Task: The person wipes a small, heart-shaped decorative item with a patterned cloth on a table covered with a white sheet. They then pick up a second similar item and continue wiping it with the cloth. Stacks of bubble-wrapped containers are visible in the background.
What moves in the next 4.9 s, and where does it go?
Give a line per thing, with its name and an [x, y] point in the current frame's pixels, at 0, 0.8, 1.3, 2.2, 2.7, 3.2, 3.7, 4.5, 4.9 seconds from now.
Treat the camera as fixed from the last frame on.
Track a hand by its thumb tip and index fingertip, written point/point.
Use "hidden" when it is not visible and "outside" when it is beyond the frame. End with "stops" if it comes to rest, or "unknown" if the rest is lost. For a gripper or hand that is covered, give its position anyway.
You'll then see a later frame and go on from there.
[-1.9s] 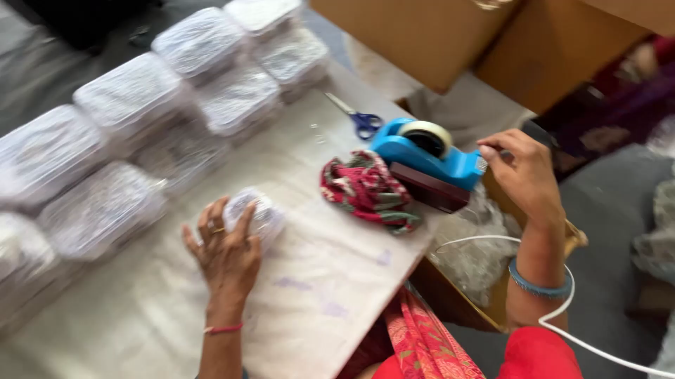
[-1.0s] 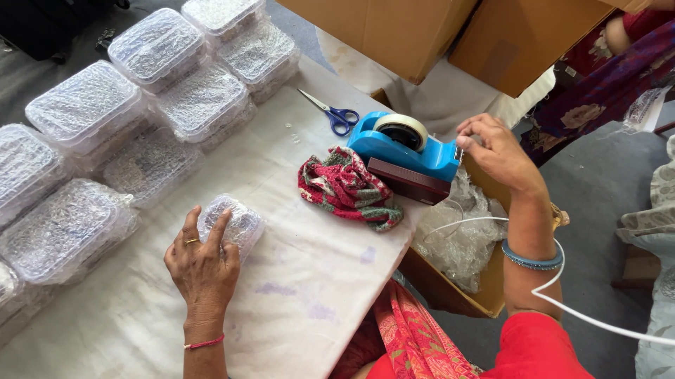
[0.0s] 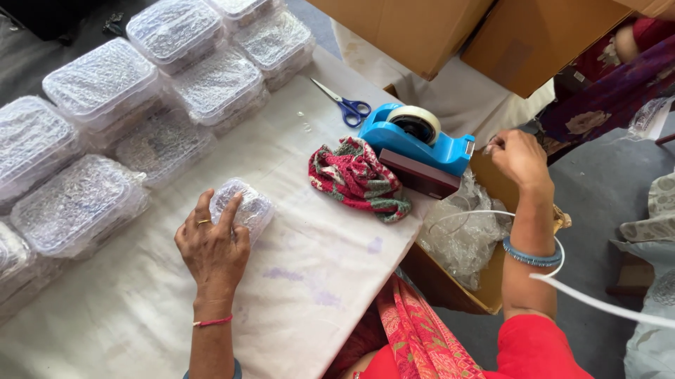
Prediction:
bubble-wrapped plastic container: [242, 211] [238, 215] [243, 212] [241, 210] [240, 213] [240, 214] [232, 230] [213, 237] [212, 235]
piece of clear tape: [487, 149] [243, 193] [241, 192] hidden hidden hidden hidden hidden hidden
left hand: [234, 227]/[239, 196] [234, 231]/[232, 203] [236, 230]/[233, 202] [240, 232]/[233, 200] [239, 233]/[234, 202] [238, 234]/[232, 203] [154, 261]/[144, 246] [181, 261]/[151, 248] [182, 258]/[157, 241]
right hand: [491, 147]/[494, 145] [245, 198]/[249, 190] [242, 191]/[249, 182] [249, 185]/[248, 182] [262, 170]/[270, 166] [274, 188]/[264, 187] [248, 181]/[247, 176] [243, 192]/[244, 186] [238, 192]/[238, 184]

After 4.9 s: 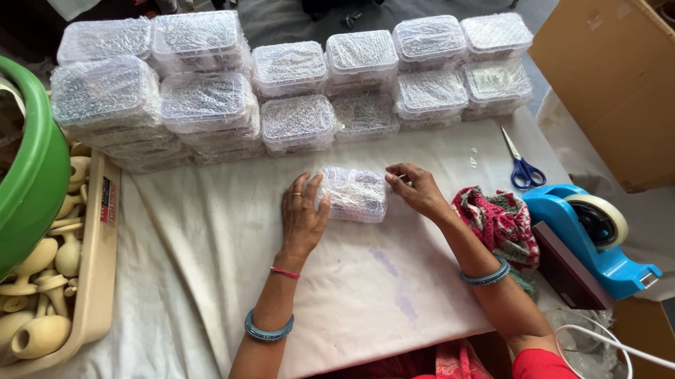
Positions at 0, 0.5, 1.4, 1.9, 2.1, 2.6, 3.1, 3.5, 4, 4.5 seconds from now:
bubble-wrapped plastic container: [351, 195] [358, 178] [362, 192] [343, 197] [346, 195] [353, 190] [339, 198] [338, 205] [351, 233] [376, 143]
left hand: [327, 196]/[319, 174] [293, 182]/[301, 168] [318, 196]/[318, 175] [298, 188]/[304, 170] [301, 189]/[307, 172] [300, 185]/[307, 172] [303, 185]/[311, 176] [302, 185]/[313, 178] [317, 187]/[328, 179] [329, 186]/[334, 172]
right hand: [387, 177]/[387, 172] [386, 183]/[389, 156] [390, 209]/[383, 151] [371, 217]/[369, 162] [374, 205]/[371, 159] [382, 186]/[379, 162] [371, 191]/[366, 175] [364, 204]/[357, 197] [367, 210]/[357, 201] [403, 149]/[399, 153]

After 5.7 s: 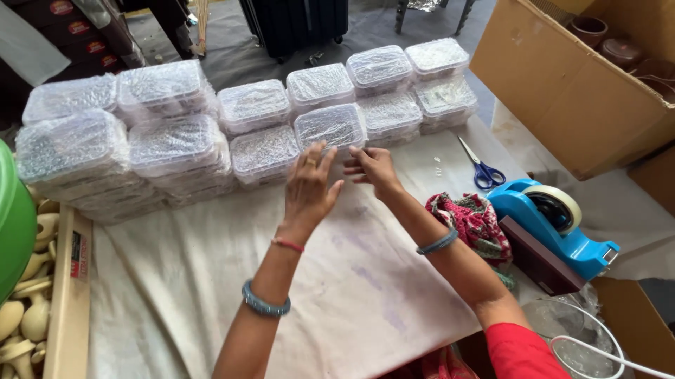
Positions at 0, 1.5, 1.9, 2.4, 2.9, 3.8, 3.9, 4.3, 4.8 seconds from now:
bubble-wrapped plastic container: [330, 131] [319, 137] [314, 136] stops
left hand: [341, 180]/[333, 147] [335, 165]/[332, 120] [322, 223]/[314, 199] [320, 228]/[313, 206] [318, 226]/[308, 204] stops
right hand: [353, 147]/[351, 153] [364, 146]/[360, 127] [324, 169]/[319, 136] [299, 161]/[290, 136] [319, 171]/[314, 142] [354, 137]/[359, 123] [352, 136]/[357, 123] [342, 149]/[343, 131] [356, 149]/[353, 139]

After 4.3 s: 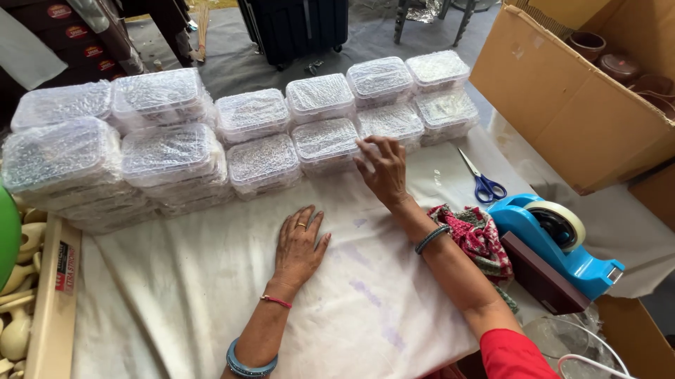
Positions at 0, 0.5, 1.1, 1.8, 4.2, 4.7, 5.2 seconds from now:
red and green patterned cloth: [475, 240] [475, 240] [455, 251] [385, 244] [375, 217] [375, 218] [378, 232]
right hand: [358, 157]/[359, 140] [372, 157]/[369, 148] [450, 258]/[453, 220] [349, 217]/[341, 204] [319, 234]/[313, 214] [321, 233]/[317, 213] [314, 248]/[301, 223]

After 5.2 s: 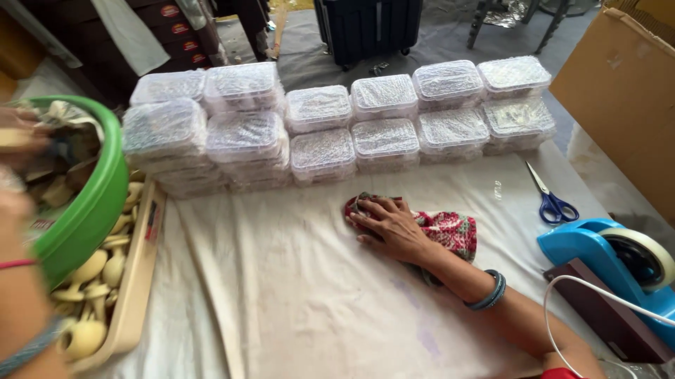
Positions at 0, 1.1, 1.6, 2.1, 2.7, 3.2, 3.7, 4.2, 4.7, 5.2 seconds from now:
red and green patterned cloth: [424, 234] [429, 247] [412, 247] [404, 249] [396, 248] [397, 250] [397, 254] [396, 260] [396, 259] [400, 254]
heart-shaped carved wooden block: [15, 138] [378, 224] [364, 230] [357, 226] [348, 221] [358, 222] [355, 225] [362, 225] [361, 235] [346, 227]
left hand: [29, 130]/[51, 135] [368, 217]/[383, 220] [345, 212]/[378, 211] [342, 216]/[366, 222] [335, 211]/[366, 207] [340, 207]/[366, 200] [340, 209]/[363, 210] [336, 210]/[361, 214] [337, 210]/[361, 218] [328, 207]/[348, 215]
right hand: [360, 240]/[351, 216] [382, 231]/[386, 222] [375, 229]/[376, 216] [364, 243]/[363, 232] [355, 251]/[352, 229] [377, 219]/[383, 218] [373, 243]/[369, 229] [363, 255]/[362, 242] [368, 246]/[371, 238] [385, 218]/[386, 213]

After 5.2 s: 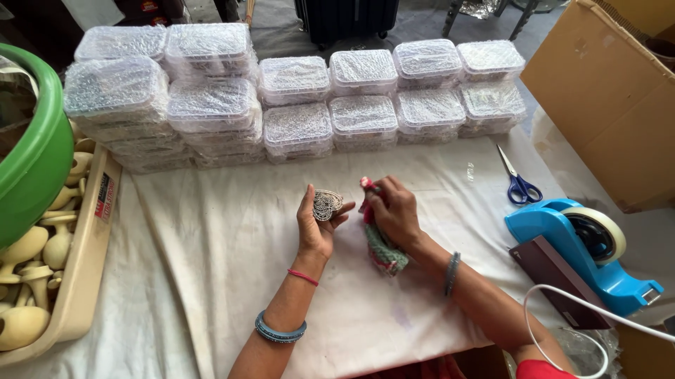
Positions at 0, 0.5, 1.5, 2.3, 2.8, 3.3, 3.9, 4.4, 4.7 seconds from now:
heart-shaped carved wooden block: [326, 205] [328, 202] [337, 209] [324, 202] [340, 194] [350, 196] [336, 204] [344, 194] [343, 197]
left hand: [308, 184]/[328, 193] [306, 190]/[336, 190] [322, 193]/[342, 191] [300, 196]/[320, 193] [349, 198]/[324, 179] [356, 205]/[344, 191] [345, 205]/[338, 182] [358, 200]/[344, 183] [353, 200]/[338, 190]
right hand: [366, 197]/[367, 192] [347, 221]/[346, 207] [347, 215]/[342, 197] [346, 227]/[339, 207] [374, 191]/[372, 180] [366, 193]/[366, 188] [350, 225]/[344, 206] [365, 194]/[368, 201] [370, 191]/[369, 182]

